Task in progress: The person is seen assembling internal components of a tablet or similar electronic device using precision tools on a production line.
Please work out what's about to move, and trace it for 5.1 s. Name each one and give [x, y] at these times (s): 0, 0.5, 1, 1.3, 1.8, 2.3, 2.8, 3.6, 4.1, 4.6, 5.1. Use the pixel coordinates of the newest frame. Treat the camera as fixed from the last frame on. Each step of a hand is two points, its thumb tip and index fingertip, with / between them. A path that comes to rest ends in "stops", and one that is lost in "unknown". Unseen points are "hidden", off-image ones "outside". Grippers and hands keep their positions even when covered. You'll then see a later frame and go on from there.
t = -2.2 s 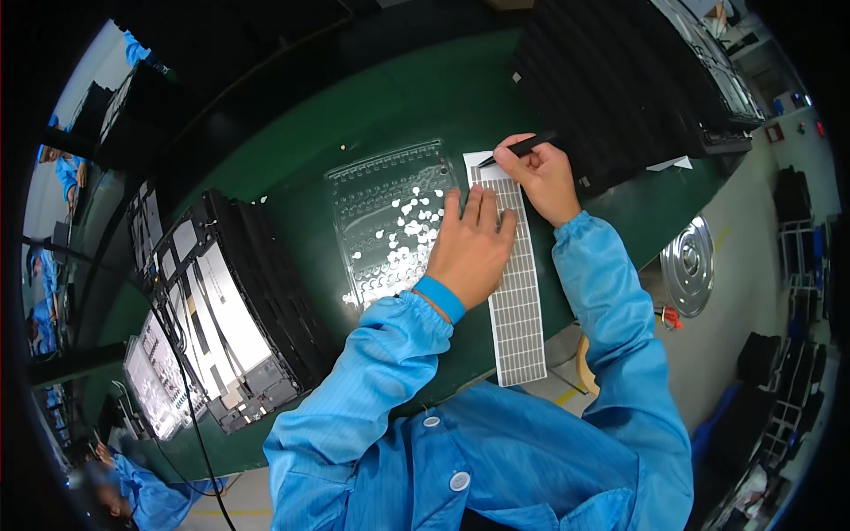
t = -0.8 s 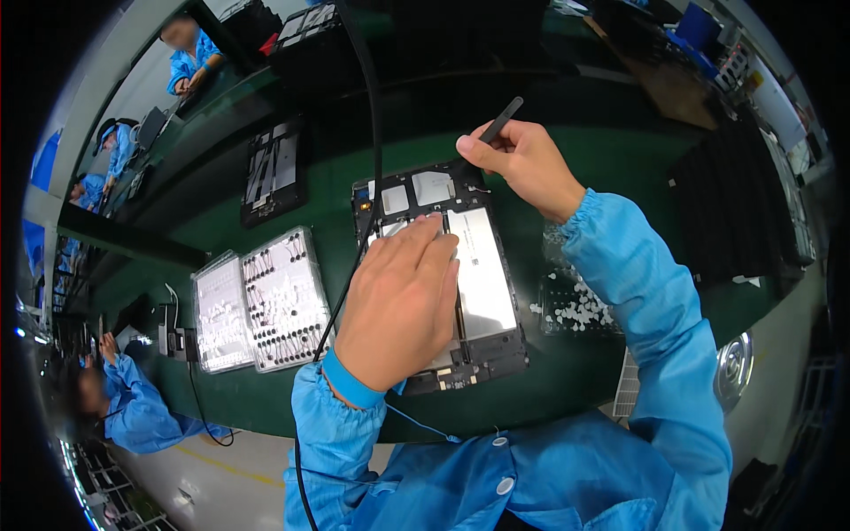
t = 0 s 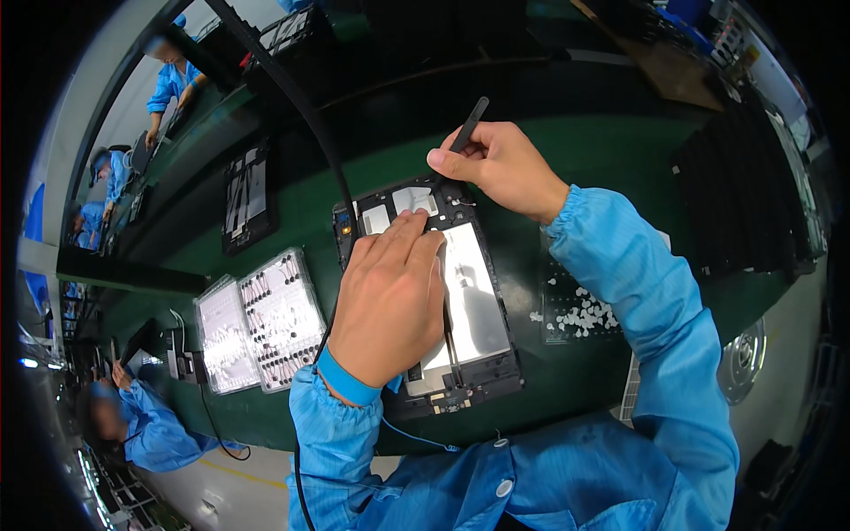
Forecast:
black tweezers: [466, 130] [458, 141] [567, 123] [703, 220] [628, 220] [655, 206] [645, 342] [602, 395] [647, 348] [597, 333] [499, 170]
small black wired component: hidden hidden hidden hidden hidden hidden [604, 358] [592, 355] [594, 361] [530, 342] [457, 216]
left hand: [426, 266]/[436, 232] [436, 263]/[440, 223] [437, 247]/[442, 209] [439, 245]/[438, 196] [601, 369]/[608, 338] [601, 368]/[598, 329] [602, 368]/[600, 358] [588, 368]/[589, 359] [585, 378]/[584, 368] [511, 357]/[509, 346] [443, 223]/[439, 228]
right hand: [432, 159]/[441, 160] [429, 171]/[439, 164] [535, 143]/[534, 128] [687, 219]/[669, 219] [625, 231]/[623, 218] [633, 223]/[631, 219] [619, 365]/[610, 359] [602, 363]/[609, 355] [616, 344]/[615, 328] [541, 363]/[535, 329] [471, 197]/[478, 183]

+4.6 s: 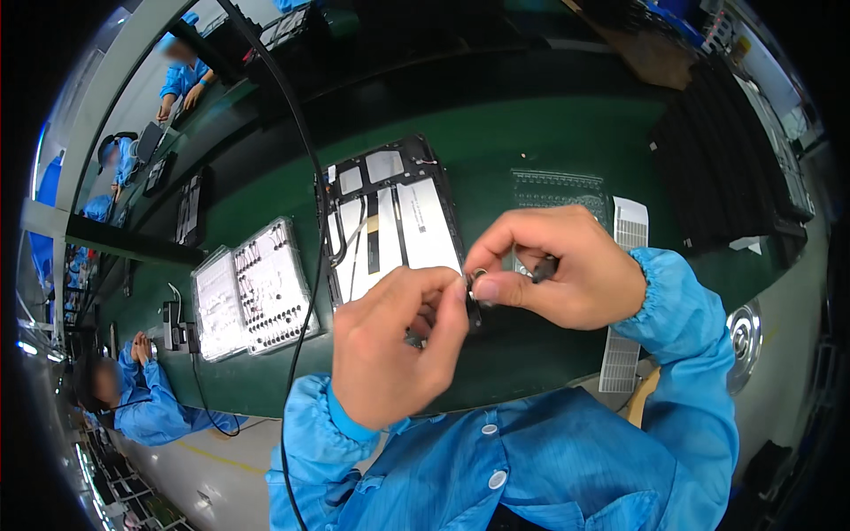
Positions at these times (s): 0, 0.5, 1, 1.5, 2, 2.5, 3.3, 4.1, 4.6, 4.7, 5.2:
black tweezers: [542, 269] [460, 139] [435, 142] [396, 119] [409, 125] [404, 123] [501, 271] [539, 81] [488, 58] [528, 56] [634, 338]
open tablet chassis: [394, 236] [394, 236] [394, 236] [394, 236] [394, 236] [394, 236] [385, 256] [443, 96] [418, 121] stops
small black wired component: [473, 277] [420, 179] [418, 182] [417, 175] [408, 178] [406, 175] hidden hidden hidden hidden hidden
left hand: [454, 293]/[452, 280] [407, 185]/[404, 190] [406, 189]/[404, 192] [403, 183]/[402, 183] [396, 175]/[390, 179] [392, 169]/[392, 170] [359, 319]/[334, 282] [380, 355]/[366, 316] [420, 388]/[414, 355] [436, 407]/[436, 378] [536, 351]/[541, 328]
right hand: [483, 297]/[478, 266] [432, 161]/[443, 152] [420, 175]/[436, 148] [425, 168]/[428, 132] [409, 170]/[430, 143] [411, 174]/[434, 145] [451, 276]/[468, 251] [504, 93]/[508, 86] [477, 76]/[493, 72] [509, 82]/[524, 78] [623, 327]/[637, 305]

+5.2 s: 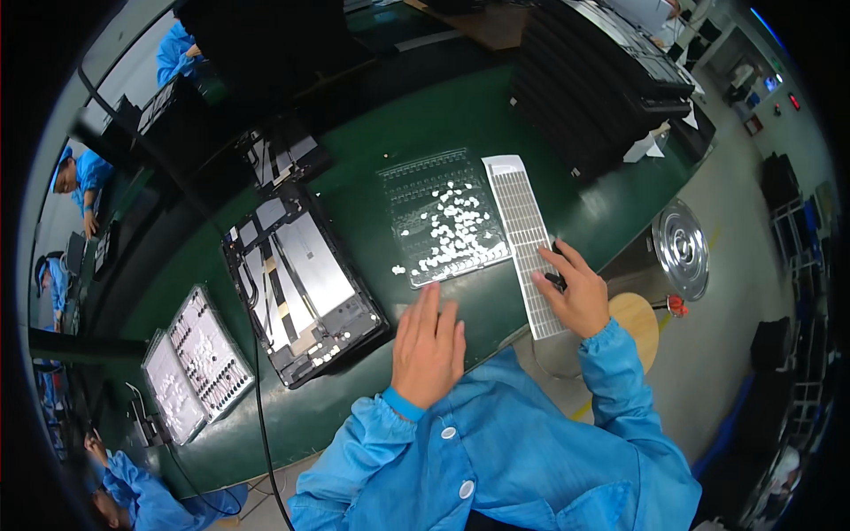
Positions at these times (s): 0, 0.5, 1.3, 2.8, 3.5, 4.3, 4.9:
black tweezers: [555, 280] [558, 258] [524, 256] hidden hidden [705, 175] [304, 387]
clear plastic tray with white paper scraps: [442, 216] [442, 216] [430, 241] [686, 199] hidden hidden hidden
left hand: [457, 326]/[451, 302] [440, 300]/[435, 284] [440, 318]/[442, 302] [450, 287]/[451, 271] [439, 382]/[437, 371] [211, 421]/[214, 424] [211, 406]/[218, 408]
right hand: [539, 275]/[545, 249] [532, 255]/[538, 231] [493, 266]/[492, 264] [704, 234]/[698, 234] [668, 145]/[660, 146] [685, 182]/[678, 172] [296, 405]/[293, 368]

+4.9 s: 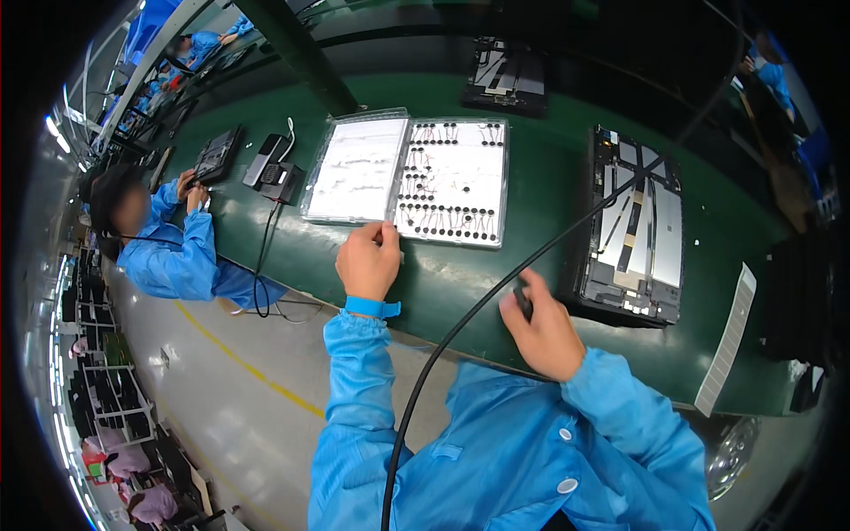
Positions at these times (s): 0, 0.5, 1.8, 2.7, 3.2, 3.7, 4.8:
black tweezers: [522, 300] [509, 247] [524, 237] [530, 301] [510, 266] [522, 283] [599, 452]
tray of small black wired components: [452, 182] [455, 180] [456, 184] [457, 252] [451, 217] [452, 240] [534, 419]
left hand: [389, 221]/[386, 228] [389, 223]/[385, 233] [389, 226]/[383, 231] [391, 277]/[392, 301] [389, 238]/[385, 254] [386, 252]/[400, 266] [457, 439]/[465, 420]
right hand: [504, 307]/[520, 274] [487, 251]/[507, 231] [493, 231]/[498, 232] [496, 308]/[493, 293] [485, 270]/[495, 254] [486, 291]/[490, 288] [562, 460]/[569, 432]

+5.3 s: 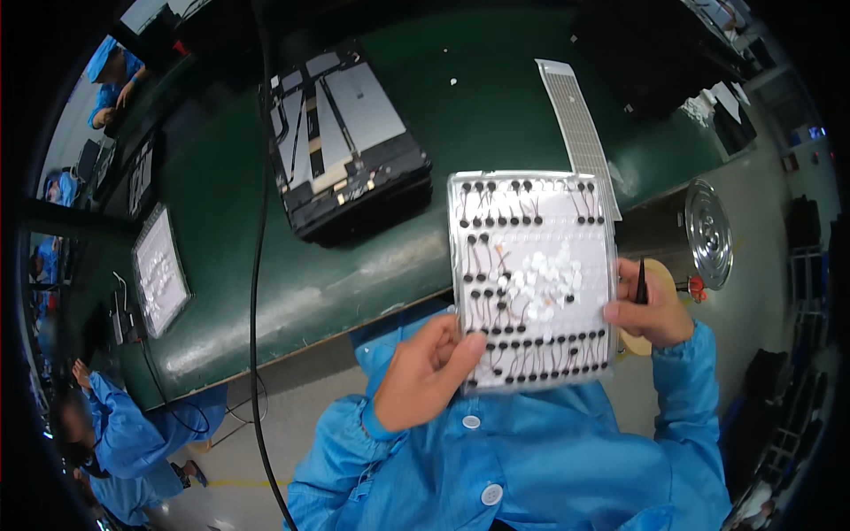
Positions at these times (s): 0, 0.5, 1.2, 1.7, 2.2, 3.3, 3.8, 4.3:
black tweezers: [641, 284] [565, 111] [549, 95] [541, 99] [473, 56] [560, 65] [599, 118] [591, 197]
tray of small black wired components: [533, 279] [500, 122] [489, 108] [485, 117] [484, 107] stops
small black wired component: hidden hidden hidden hidden [463, 81] [491, 91] [514, 128] [513, 129]
left hand: [477, 340]/[479, 320] [472, 181]/[455, 185] [499, 168]/[444, 177] [514, 204]/[479, 161] [517, 209]/[508, 185] [508, 145]/[498, 143] [497, 133]/[496, 135] [509, 133]/[523, 139]
right hand: [606, 309]/[593, 273] [550, 133]/[546, 134] [541, 123]/[548, 123] [545, 130]/[557, 125] [467, 77]/[479, 78] [506, 80]/[494, 87] [536, 123]/[521, 116] [536, 163]/[536, 119]

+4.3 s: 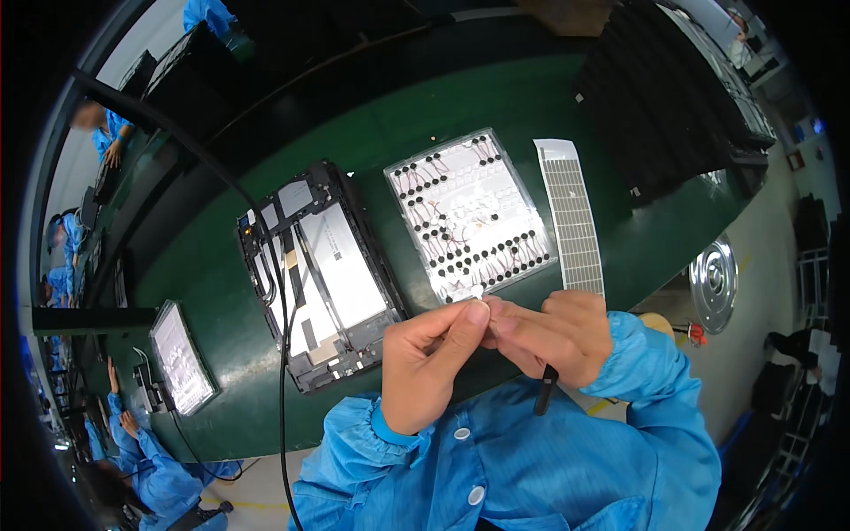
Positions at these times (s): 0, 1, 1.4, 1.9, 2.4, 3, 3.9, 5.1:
black tweezers: [546, 388] [534, 320] [519, 187] [349, 165] [375, 168] [379, 186] [338, 161] [322, 141]
small black wired component: [483, 300] [494, 285] [382, 278] [327, 277] [331, 253] [333, 222] [329, 210] [324, 203]
left hand: [477, 314]/[496, 300] [487, 308]/[486, 292] [380, 300]/[381, 287] [323, 299]/[328, 288] [326, 274]/[328, 265] [324, 237]/[323, 237] [318, 218]/[317, 222] [307, 208]/[313, 210]
right hand: [506, 327]/[502, 311] [506, 284]/[513, 271] [499, 192]/[502, 179] [343, 183]/[359, 172] [342, 197]/[351, 193] [350, 219]/[347, 201] [329, 201]/[347, 174] [332, 195]/[346, 175]

